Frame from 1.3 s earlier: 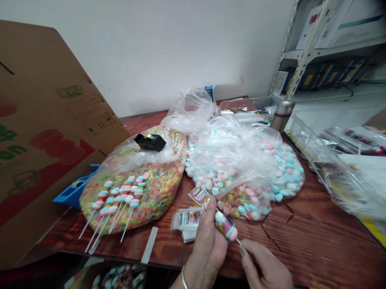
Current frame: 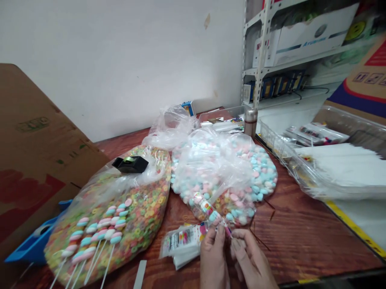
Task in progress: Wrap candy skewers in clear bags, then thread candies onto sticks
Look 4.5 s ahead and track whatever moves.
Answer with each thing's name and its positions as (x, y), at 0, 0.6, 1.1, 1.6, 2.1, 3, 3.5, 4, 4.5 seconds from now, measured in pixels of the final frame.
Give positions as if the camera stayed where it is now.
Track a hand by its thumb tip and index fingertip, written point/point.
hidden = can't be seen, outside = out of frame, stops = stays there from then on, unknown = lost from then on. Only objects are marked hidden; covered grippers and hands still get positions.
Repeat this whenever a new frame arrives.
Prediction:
pastel marshmallow candy skewer: (216, 218) (225, 228) (209, 213) (205, 210) (210, 211) (233, 218) (234, 220) (228, 214) (233, 218)
clear printed candy bag: (212, 214) (222, 220) (206, 207) (206, 204) (213, 204) (239, 215) (239, 216) (231, 208) (239, 213)
gold twist tie: hidden hidden hidden (259, 219) (257, 219) (248, 224) (227, 222) (229, 232) (226, 229)
left hand: (225, 226)/(227, 222) (234, 244)/(235, 238) (220, 227)/(218, 223) (207, 221)/(206, 220) (210, 221)/(209, 223) (219, 229)/(226, 229) (223, 236)/(228, 222) (227, 225)/(227, 225) (224, 231)/(228, 225)
right hand: (234, 239)/(230, 240) (235, 244)/(234, 266) (251, 246)/(248, 244) (268, 231)/(265, 239) (268, 233)/(261, 233) (258, 245)/(254, 248) (232, 234)/(235, 248) (231, 235)/(234, 219) (230, 231)/(228, 232)

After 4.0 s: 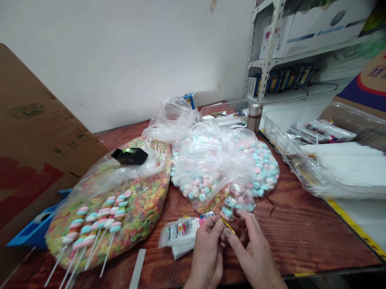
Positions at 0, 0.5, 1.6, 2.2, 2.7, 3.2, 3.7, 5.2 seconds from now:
pastel marshmallow candy skewer: (228, 209) (232, 212) (228, 205) (236, 218) hidden hidden hidden hidden
clear printed candy bag: (230, 202) (238, 208) (230, 200) (236, 212) hidden hidden hidden hidden
gold twist tie: (228, 226) (225, 223) (222, 219) (238, 232) hidden hidden hidden hidden
clear printed candy bag: hidden hidden hidden hidden hidden hidden (185, 232) (200, 231)
left hand: (226, 219)/(226, 219) (223, 225)/(228, 220) (221, 226)/(226, 214) (225, 233)/(233, 223) unknown
right hand: (230, 229)/(233, 213) (229, 225)/(227, 226) (226, 223)/(226, 228) (248, 245)/(237, 237) unknown

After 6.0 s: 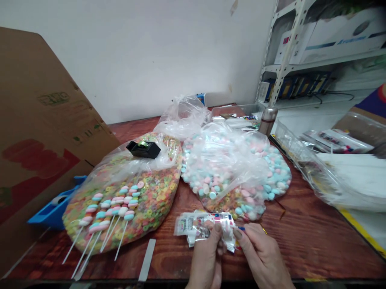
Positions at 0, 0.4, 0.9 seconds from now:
left hand: (218, 223)/(216, 234) (206, 219)/(210, 231) (216, 222)/(215, 223)
right hand: (238, 236)/(240, 251) (240, 254)/(232, 227) (235, 240)/(231, 244)

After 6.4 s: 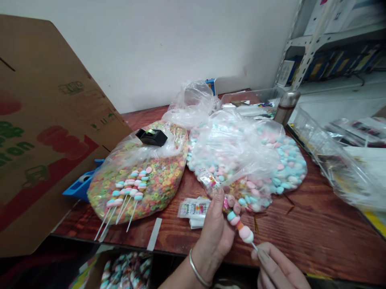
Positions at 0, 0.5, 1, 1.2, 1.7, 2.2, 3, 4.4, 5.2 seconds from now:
clear printed candy bag: (214, 189) (218, 196) (218, 196) (226, 201) (232, 203) (226, 198) (225, 197) (237, 188) (236, 195)
pastel marshmallow candy skewer: hidden hidden (237, 220) (237, 217) (238, 215) (231, 206) (231, 205) (242, 197) (241, 204)
left hand: (220, 188)/(229, 192) (224, 189)/(232, 194) (221, 185)/(224, 186) (230, 191)/(234, 198) (236, 195)/(242, 199) (228, 188)/(230, 189) (224, 187)/(228, 186) (247, 208)/(253, 208) (258, 225)/(260, 219)

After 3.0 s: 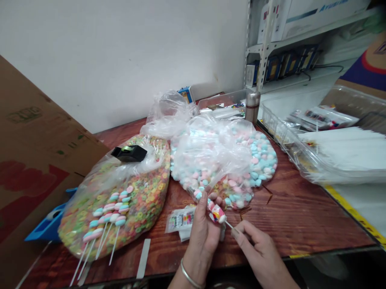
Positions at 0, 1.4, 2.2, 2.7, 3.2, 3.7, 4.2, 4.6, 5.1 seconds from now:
clear printed candy bag: (207, 203) (218, 191) (217, 199) (222, 201) (194, 192) (194, 191) (200, 191) (224, 193) (229, 194)
pastel marshmallow candy skewer: (214, 210) (223, 199) (223, 207) (224, 210) (197, 198) (197, 198) (202, 198) (221, 199) (226, 200)
left hand: (206, 193)/(210, 191) (227, 209)/(234, 208) (237, 225)/(240, 217) (234, 225)/(235, 226) (205, 210)/(203, 208) (204, 210)/(203, 208) (210, 211)/(210, 208) (216, 211)/(217, 213) (222, 213)/(223, 217)
right hand: (234, 230)/(238, 246) (237, 219)/(233, 236) (236, 225)/(241, 237) (234, 233)/(227, 245) (249, 222)/(248, 228) (265, 218)/(265, 227) (260, 221)/(260, 230) (281, 217)/(276, 216) (286, 280)/(286, 287)

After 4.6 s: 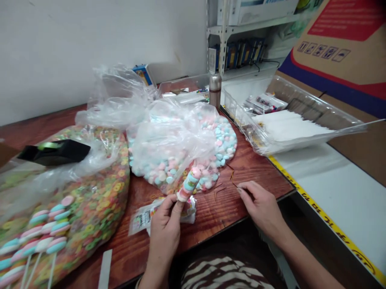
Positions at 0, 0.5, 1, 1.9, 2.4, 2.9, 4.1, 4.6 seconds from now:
clear printed candy bag: (191, 181) (196, 180) (216, 186) (198, 184) (214, 195) (216, 190) (210, 181) (204, 178)
pastel marshmallow candy skewer: (188, 187) (193, 187) (212, 192) (197, 192) (210, 202) (211, 195) (208, 188) (203, 185)
gold twist tie: hidden hidden (221, 228) (209, 208) (208, 217) (202, 200) stops
left hand: (183, 200)/(185, 202) (189, 200)/(191, 204) (204, 206)/(208, 211) (197, 204)/(198, 207) (202, 210)/(204, 215) (199, 209)/(206, 212) (204, 203)/(207, 196) (199, 201)/(206, 197)
right hand: (240, 189)/(236, 190) (245, 237)/(245, 242) (221, 217)/(225, 230) (214, 198)/(210, 215) (209, 216)/(207, 232) (203, 209)/(209, 224) (207, 199)/(207, 207) (203, 200)/(204, 207)

